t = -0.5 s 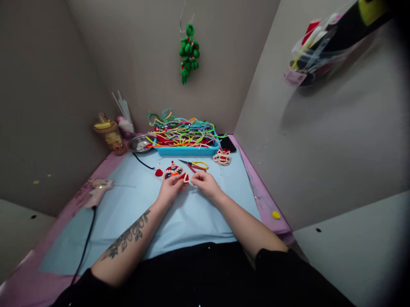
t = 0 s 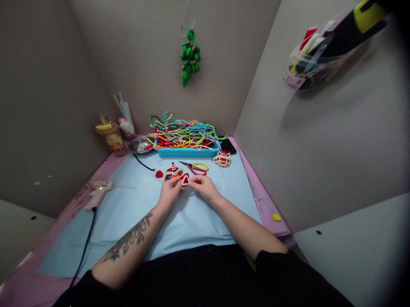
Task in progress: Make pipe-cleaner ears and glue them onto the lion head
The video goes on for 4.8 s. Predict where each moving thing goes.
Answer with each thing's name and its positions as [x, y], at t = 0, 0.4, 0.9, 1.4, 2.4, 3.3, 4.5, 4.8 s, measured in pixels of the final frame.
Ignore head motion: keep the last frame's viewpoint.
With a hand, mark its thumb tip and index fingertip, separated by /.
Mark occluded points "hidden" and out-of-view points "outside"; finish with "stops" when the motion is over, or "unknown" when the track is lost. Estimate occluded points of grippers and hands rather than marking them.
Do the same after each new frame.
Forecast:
left hand: [185, 180]/[186, 176] [188, 180]/[187, 175] [190, 182]/[188, 175] [185, 179]/[187, 178] [187, 184]/[189, 178] [188, 182]/[187, 179] [192, 185]/[191, 187] [192, 185]/[190, 189]

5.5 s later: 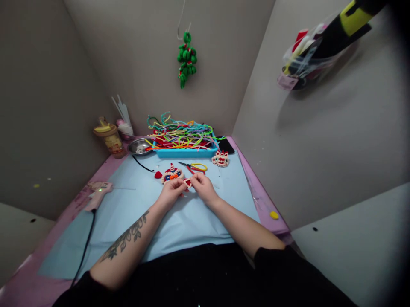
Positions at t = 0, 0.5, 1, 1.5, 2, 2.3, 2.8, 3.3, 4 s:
left hand: [189, 185]/[187, 187] [190, 187]/[185, 172] [188, 184]/[186, 174] [187, 184]/[187, 175] [186, 183]/[186, 175] [186, 184]/[186, 176] [189, 184]/[187, 175] [187, 183]/[185, 178] [187, 182]/[185, 180]

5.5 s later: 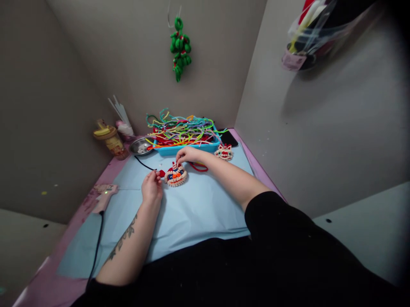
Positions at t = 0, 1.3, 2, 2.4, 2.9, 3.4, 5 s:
red pipe-cleaner ear: [179, 165] [192, 191] [187, 195] [186, 191] [189, 187] stops
white pipe-cleaner triangle: [179, 165] [193, 192] [189, 192] [187, 193] [189, 188] [191, 185] hidden
pink hot glue gun: [105, 195] [105, 195] [100, 184] [212, 182] [207, 170] [203, 174] [205, 171]
left hand: [157, 173]/[155, 172] [153, 192]/[149, 191] [111, 200]/[111, 203] [190, 204]/[192, 199] [193, 192]/[192, 194] [193, 191]/[194, 190] [193, 191]/[189, 175]
right hand: [179, 164]/[177, 164] [191, 187]/[188, 187] [185, 199]/[180, 193] [199, 191]/[195, 191] [199, 182]/[198, 176] [194, 187]/[196, 180] [196, 182]/[197, 176]

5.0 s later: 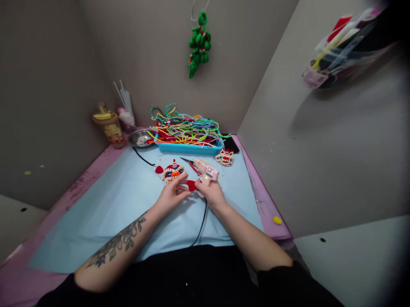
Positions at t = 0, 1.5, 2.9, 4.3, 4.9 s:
red pipe-cleaner ear: [190, 185] [191, 184] [180, 178] [179, 176] [179, 175]
pink hot glue gun: [206, 173] [206, 173] [200, 185] stops
left hand: [192, 192]/[189, 175] [189, 187]/[187, 190] [179, 183]/[180, 185] [178, 181]/[179, 184] [177, 180]/[177, 183]
right hand: [196, 183]/[197, 177] [195, 183]/[198, 177] [192, 191]/[188, 183] [192, 193]/[187, 186] [191, 193]/[185, 183]

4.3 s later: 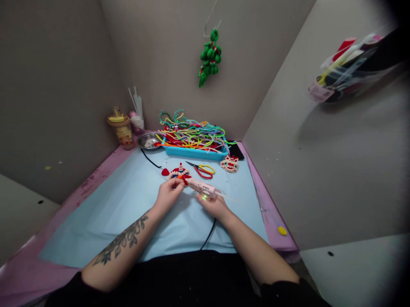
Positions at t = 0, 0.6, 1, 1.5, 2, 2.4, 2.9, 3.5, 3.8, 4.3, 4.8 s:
right hand: [197, 196]/[193, 189] [197, 197]/[191, 186] [197, 197]/[189, 184] [196, 197]/[189, 184] [197, 195]/[192, 185] [199, 194]/[194, 183] [200, 191]/[193, 181] [200, 191]/[193, 181] [199, 192]/[193, 183] stops

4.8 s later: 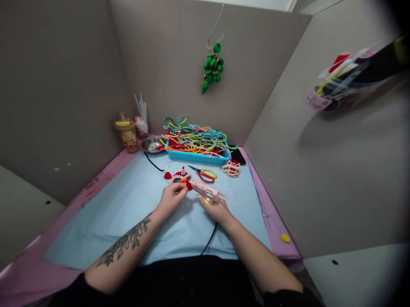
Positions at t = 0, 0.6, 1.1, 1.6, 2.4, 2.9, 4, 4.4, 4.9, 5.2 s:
red pipe-cleaner ear: [189, 185] [188, 184] [187, 183] [187, 181] [129, 181] [188, 179] [194, 187] stops
white pipe-cleaner triangle: [197, 194] [197, 194] [197, 194] [197, 194] [197, 194] [197, 194] [208, 189] [201, 189] stops
pink hot glue gun: [208, 194] [207, 193] [209, 191] [214, 185] [167, 185] [135, 184] stops
left hand: [187, 189]/[188, 192] [185, 189]/[187, 191] [184, 187]/[185, 190] [184, 184]/[183, 188] [124, 188]/[125, 191] [183, 184]/[183, 187] [191, 191]/[189, 194] [192, 192]/[191, 194] stops
right hand: [200, 198]/[196, 188] [200, 198]/[195, 187] [202, 198]/[199, 189] [207, 189]/[204, 192] [121, 189]/[126, 189] [202, 188]/[203, 188] [208, 187]/[207, 184] [204, 188]/[207, 186] [201, 187]/[211, 189] [201, 187]/[211, 189]

